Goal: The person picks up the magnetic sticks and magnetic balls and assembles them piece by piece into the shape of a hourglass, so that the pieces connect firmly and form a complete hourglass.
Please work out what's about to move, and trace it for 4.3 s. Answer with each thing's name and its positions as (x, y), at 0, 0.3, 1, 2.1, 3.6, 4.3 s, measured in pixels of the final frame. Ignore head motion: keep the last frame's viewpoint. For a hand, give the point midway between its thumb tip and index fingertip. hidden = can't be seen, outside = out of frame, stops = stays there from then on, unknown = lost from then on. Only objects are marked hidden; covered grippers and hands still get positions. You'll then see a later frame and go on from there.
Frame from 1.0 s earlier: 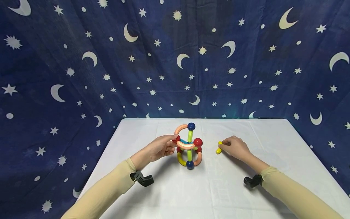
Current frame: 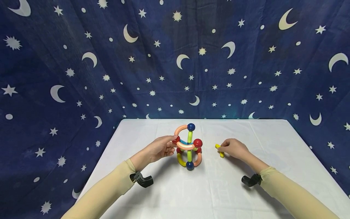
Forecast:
yellow curved magnetic stick: (220, 150) (220, 150) (216, 150) (214, 136) (203, 134) (201, 133)
right hand: (222, 151) (222, 151) (217, 152) (214, 137) (203, 132) (200, 132)

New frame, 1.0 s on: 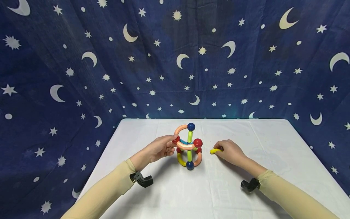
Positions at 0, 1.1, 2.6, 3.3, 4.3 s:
yellow curved magnetic stick: (216, 150) (214, 136) (204, 134) (201, 133) (200, 132)
right hand: (217, 152) (214, 137) (203, 132) (200, 131) (200, 131)

